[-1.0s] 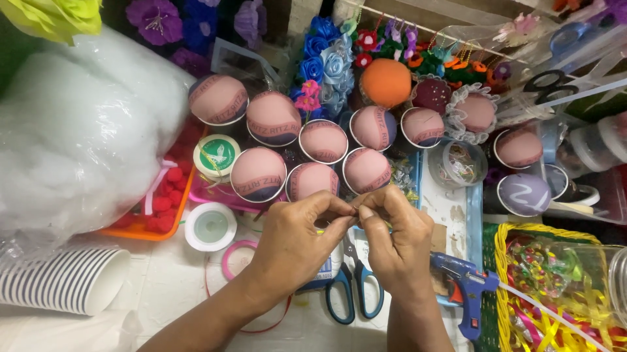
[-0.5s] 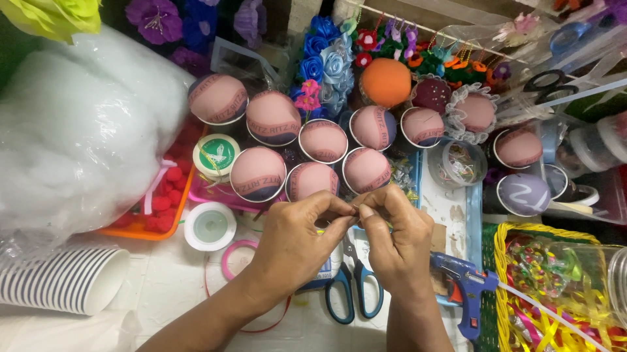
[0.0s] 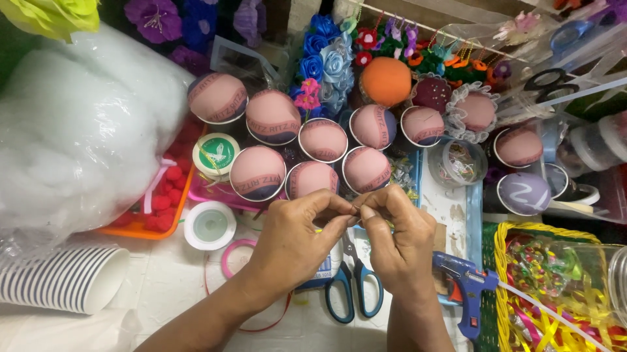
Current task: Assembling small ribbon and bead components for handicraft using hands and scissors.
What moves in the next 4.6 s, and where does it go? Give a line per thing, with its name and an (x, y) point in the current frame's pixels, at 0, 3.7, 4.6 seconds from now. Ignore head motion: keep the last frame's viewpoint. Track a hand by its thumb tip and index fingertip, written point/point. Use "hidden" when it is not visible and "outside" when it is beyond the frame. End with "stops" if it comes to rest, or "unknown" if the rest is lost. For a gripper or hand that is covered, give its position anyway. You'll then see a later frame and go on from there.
tiny bead and ribbon piece: (358, 212) hidden (360, 230)
left hand: (352, 216)/(355, 212) (362, 271)/(365, 227) (357, 229)/(355, 227)

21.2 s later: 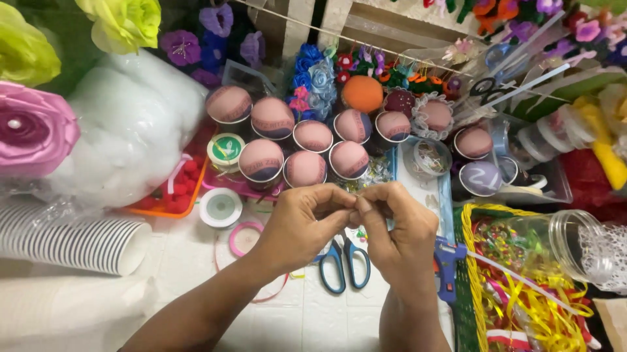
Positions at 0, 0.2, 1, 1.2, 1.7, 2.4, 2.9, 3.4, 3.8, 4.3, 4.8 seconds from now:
tiny bead and ribbon piece: (358, 200) (371, 220) (380, 238) (378, 237) (374, 233) (373, 231) stops
left hand: (357, 214)/(361, 210) (364, 232)/(370, 222) (373, 252)/(375, 242) (371, 248)/(373, 240) (368, 245)/(372, 237) (372, 242)/(372, 238) (371, 240)/(373, 236) (368, 239)/(372, 234) (367, 238)/(372, 234) (373, 238)/(375, 233) (368, 237)/(373, 233)
right hand: (364, 199)/(361, 208) (382, 211)/(376, 221) (392, 240)/(390, 248) (388, 238)/(386, 244) (384, 234)/(380, 239) (386, 231)/(380, 237) stops

